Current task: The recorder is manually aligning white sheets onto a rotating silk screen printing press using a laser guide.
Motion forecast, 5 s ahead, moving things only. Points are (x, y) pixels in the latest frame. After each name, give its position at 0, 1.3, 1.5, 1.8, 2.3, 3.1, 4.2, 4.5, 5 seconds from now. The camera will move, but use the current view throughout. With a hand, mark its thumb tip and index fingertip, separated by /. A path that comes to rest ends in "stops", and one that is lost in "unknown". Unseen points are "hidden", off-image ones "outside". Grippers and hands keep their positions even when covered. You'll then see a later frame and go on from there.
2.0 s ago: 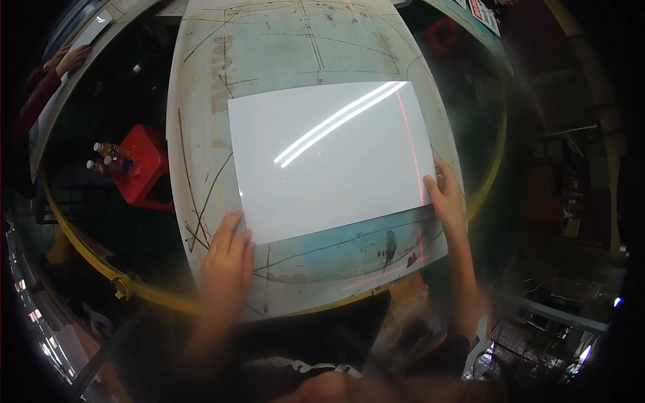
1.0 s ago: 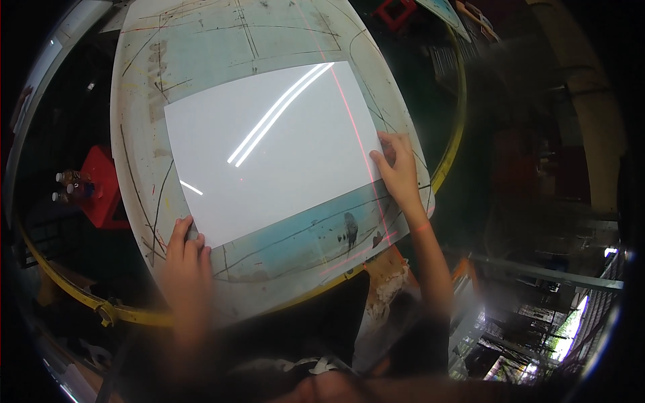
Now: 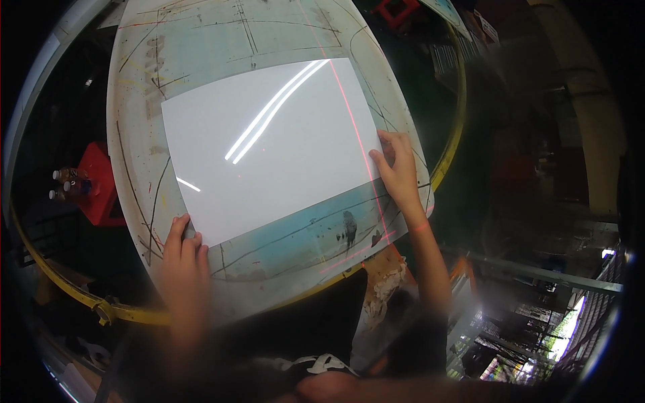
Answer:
glossy white sheet: (270, 148) (218, 24) stops
glossy white sheet: hidden hidden hidden hidden (404, 379) (437, 381) (427, 147) (406, 130) (419, 130)
right hand: (372, 154)/(378, 133) (423, 353)/(440, 344) (419, 359)/(435, 352) (412, 354)/(430, 349) (404, 334)/(416, 324) (443, 338)/(445, 341) (469, 159)/(468, 151) (451, 134)/(448, 126) (444, 128)/(441, 121)

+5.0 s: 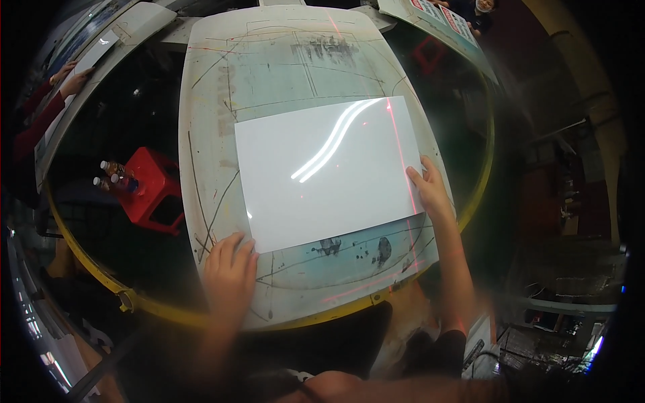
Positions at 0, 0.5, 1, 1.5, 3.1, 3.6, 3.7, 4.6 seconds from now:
left hand: (252, 257)/(249, 245) (253, 258)/(251, 246) (253, 257)/(251, 247) (253, 256)/(249, 244) (251, 254)/(248, 246) (248, 262)/(244, 239) (247, 264)/(242, 241) (342, 332)/(366, 318)
right hand: (408, 167)/(407, 159) (408, 167)/(408, 158) (407, 166)/(407, 157) (404, 171)/(414, 154) (395, 174)/(405, 158) (379, 208)/(401, 181) (378, 223)/(402, 197) (424, 362)/(436, 356)

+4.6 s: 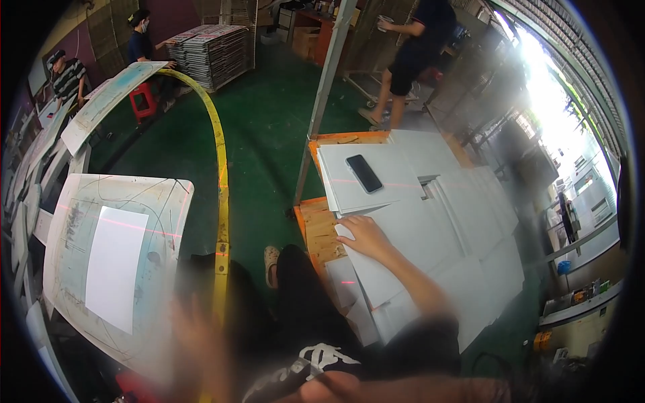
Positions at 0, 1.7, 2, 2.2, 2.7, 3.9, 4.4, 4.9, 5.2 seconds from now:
glossy white sheet: (398, 252) (269, 249) (240, 258) (180, 274) (137, 250) (124, 229) stops
left hand: (209, 318)/(192, 296) (255, 316)/(248, 298) (237, 314)/(232, 299) (201, 333)/(201, 324) (164, 315)/(154, 307) (155, 298)/(147, 295) stops
right hand: (339, 239)/(341, 223) (341, 216)/(342, 193) (308, 212)/(305, 199) (248, 215)/(242, 199) (187, 180)/(183, 167) (160, 175)/(158, 167) stops

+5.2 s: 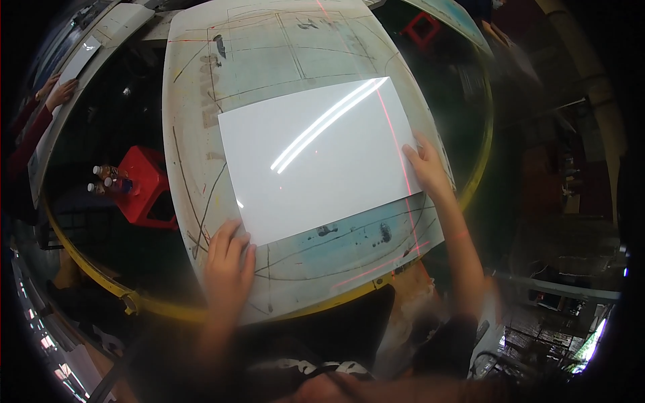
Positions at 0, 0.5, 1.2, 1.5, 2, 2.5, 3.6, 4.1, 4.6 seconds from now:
glossy white sheet: (319, 160) (319, 161) (316, 162) (319, 163) (320, 162) (321, 161) (355, 192) stops
right hand: (403, 146)/(406, 131) (402, 148)/(406, 132) (401, 148)/(407, 133) (400, 149)/(405, 132) (398, 150)/(405, 133) (392, 151)/(401, 134) (429, 348)/(441, 338) stops

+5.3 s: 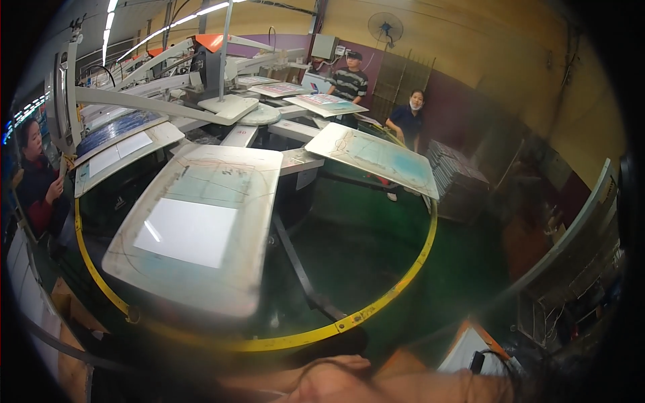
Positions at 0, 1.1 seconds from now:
left hand: (352, 382)/(368, 364) (266, 266)/(266, 255)
right hand: (450, 374)/(454, 379) (381, 265)/(379, 258)

